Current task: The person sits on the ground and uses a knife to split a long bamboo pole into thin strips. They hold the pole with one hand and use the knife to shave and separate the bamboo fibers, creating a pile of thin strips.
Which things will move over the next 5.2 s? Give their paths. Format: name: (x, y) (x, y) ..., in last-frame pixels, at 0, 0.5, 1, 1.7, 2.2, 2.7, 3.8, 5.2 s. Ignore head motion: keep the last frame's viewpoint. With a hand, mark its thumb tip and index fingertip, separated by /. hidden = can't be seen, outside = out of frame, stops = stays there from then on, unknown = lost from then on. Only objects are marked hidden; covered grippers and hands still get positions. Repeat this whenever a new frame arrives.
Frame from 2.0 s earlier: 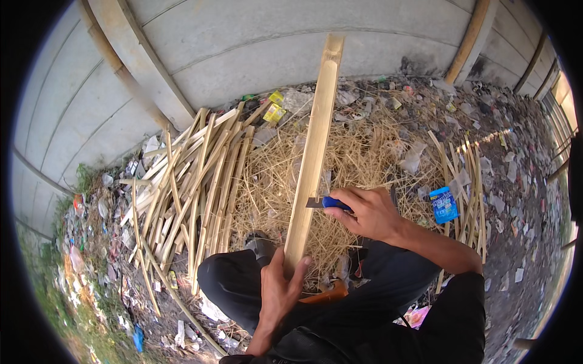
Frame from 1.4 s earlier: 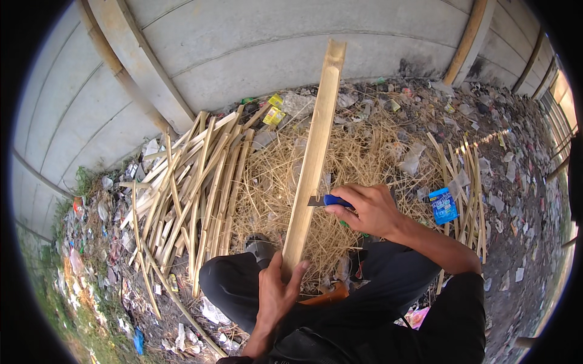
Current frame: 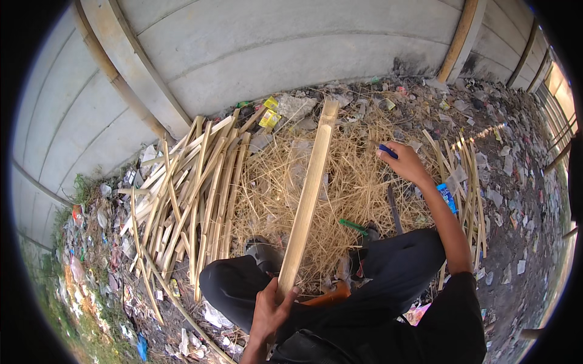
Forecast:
wide split bamboo slat: (309, 200) (326, 194) (332, 195) (343, 194) (332, 185) (322, 177) (319, 167) (324, 184)
blue utility knife: (388, 151) (362, 166) (361, 167) (372, 174) (374, 162) (330, 229) (328, 227) (355, 174)
left hand: (296, 288)/(288, 290) (306, 283)/(297, 287) (315, 266)/(310, 266) (319, 274)/(318, 272) (312, 269)/(308, 272) (307, 259)/(301, 263) (308, 254)/(301, 256) (302, 271)/(295, 274)
right hand: (379, 152)/(385, 155) (343, 176)/(342, 176) (340, 182)/(346, 184) (352, 192)/(333, 178) (356, 172)/(354, 161) (329, 239)/(331, 224) (325, 236)/(330, 222) (348, 188)/(352, 176)

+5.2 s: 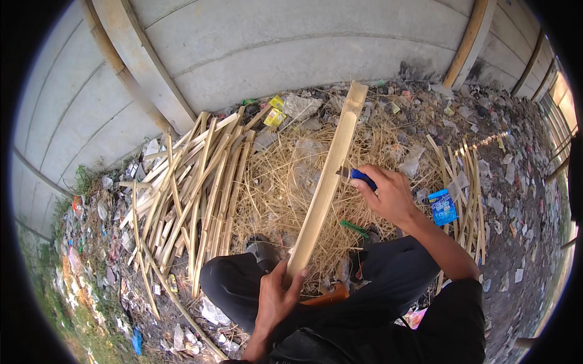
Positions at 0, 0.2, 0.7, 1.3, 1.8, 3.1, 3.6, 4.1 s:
wide split bamboo slat: (328, 185) (329, 204) (306, 197) (322, 175) (320, 170) (319, 206) (327, 221) (307, 198)
blue utility knife: (360, 177) (393, 143) (388, 193) (331, 231) (325, 233) (363, 162) (415, 123) (366, 176)
left hand: (303, 271)/(296, 274) (300, 288)/(292, 290) (290, 276)/(290, 278) (301, 266)/(306, 263) (306, 259)/(311, 256) (298, 285)/(300, 289) (292, 299)/(295, 304) (291, 278)/(293, 280)
right hand: (353, 190)/(356, 178) (386, 143)/(389, 141) (383, 193)/(390, 190) (329, 241)/(332, 224) (323, 243)/(328, 227) (358, 167)/(362, 159) (401, 127)/(402, 129) (360, 182)/(364, 174)

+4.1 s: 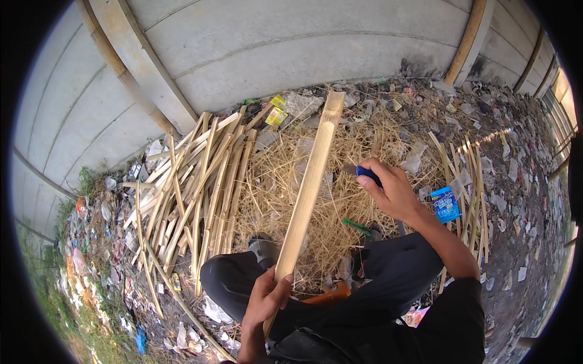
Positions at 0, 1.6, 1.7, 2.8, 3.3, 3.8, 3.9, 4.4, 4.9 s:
wide split bamboo slat: (307, 196) (327, 181) (328, 183) (324, 207) (312, 200) (329, 196) (332, 197) (316, 201) (345, 191)
blue utility knife: (365, 173) (357, 174) (361, 168) (374, 148) (375, 184) (373, 149) (375, 152) (405, 139) (374, 170)
left hand: (291, 276)/(293, 278) (305, 268)/(307, 266) (305, 274)/(308, 272) (297, 288)/(301, 288) (290, 283)/(279, 280) (301, 277)/(289, 281) (302, 278)/(290, 280) (294, 277)/(289, 281) (316, 273)/(311, 269)
right hand: (359, 179)/(363, 172) (341, 202)/(347, 190) (351, 184)/(357, 174) (368, 153)/(374, 147) (361, 195)/(361, 185) (369, 153)/(369, 141) (368, 153)/(369, 144) (399, 131)/(403, 124) (354, 171)/(351, 178)

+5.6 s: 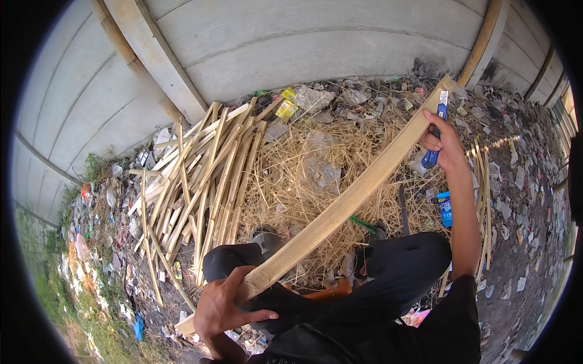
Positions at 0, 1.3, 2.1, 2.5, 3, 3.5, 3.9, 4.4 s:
wide split bamboo slat: (344, 207) (373, 166) (370, 165) (367, 163) (369, 163) (368, 163) (364, 163) (380, 170)
blue utility knife: (437, 129) (344, 248) (392, 215) (341, 250) (341, 250) (340, 249) (340, 248) (366, 235)
left hand: (274, 315)/(250, 277) (336, 258)/(321, 249) (325, 272)/(315, 259) (330, 263)/(317, 252) (332, 260)/(316, 255) (332, 260)/(317, 253) (330, 260)/(313, 254) (331, 272)/(322, 254)
right hand: (428, 110)/(424, 120) (340, 257)/(347, 241) (378, 219)/(387, 208) (337, 258)/(344, 243) (337, 258)/(343, 244) unknown

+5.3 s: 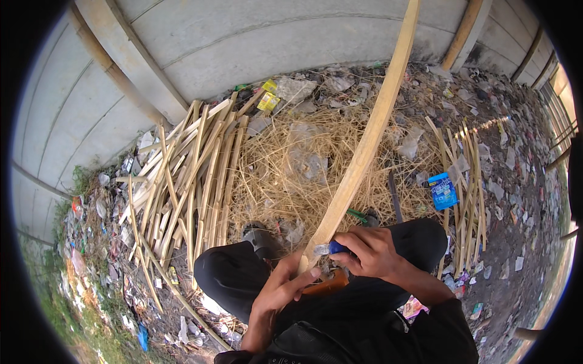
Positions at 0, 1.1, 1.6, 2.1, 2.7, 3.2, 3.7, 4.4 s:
wide split bamboo slat: (362, 159) (368, 159) (362, 167) (372, 181) (351, 158) (360, 176) (360, 165) (359, 167)
blue utility knife: (336, 248) (332, 257) (339, 244) (381, 198) (329, 250) (385, 196) (333, 255) (336, 245)
left hand: (320, 269)/(322, 260) (320, 267)/(318, 254) (314, 271)/(309, 260) (314, 287)/(307, 278) (316, 261)/(307, 256) (312, 276)/(303, 270) (317, 266)/(306, 256) (315, 271)/(302, 267)
right hand: (330, 255)/(337, 239) (327, 264)/(333, 248) (334, 254)/(342, 238) (371, 210)/(379, 197) (324, 259)/(331, 244) (372, 208)/(379, 198) (327, 263)/(333, 247) (332, 253)/(339, 240)

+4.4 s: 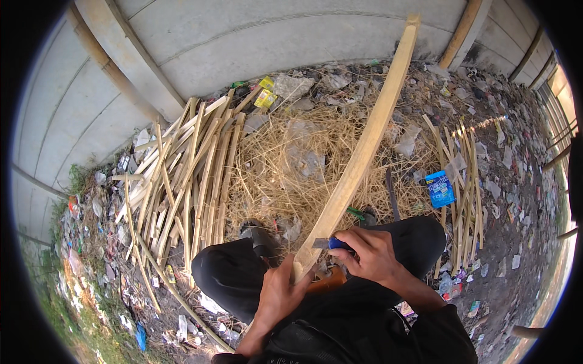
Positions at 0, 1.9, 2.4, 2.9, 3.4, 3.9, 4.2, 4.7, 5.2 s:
wide split bamboo slat: (358, 164) (359, 176) (354, 166) (361, 166) (368, 183) (363, 183) (358, 187) (356, 176) (358, 166)
blue utility knife: (335, 243) (377, 203) (348, 236) (337, 244) (396, 183) (388, 203) (372, 215) (346, 241) (332, 249)
left hand: (314, 269)/(301, 264) (316, 280)/(306, 268) (312, 267)/(294, 269) (318, 266)/(295, 270) (312, 288)/(294, 280) (309, 288)/(290, 285) (314, 276)/(288, 264) (316, 261)/(302, 253) (316, 262)/(307, 251)
right hand: (331, 251)/(338, 238) (374, 207)/(381, 197) (342, 241)/(349, 229) (329, 254)/(338, 239) (384, 190)/(391, 183) (373, 203)/(364, 194) (348, 216)/(345, 209) (339, 249)/(345, 234) (327, 256)/(334, 240)

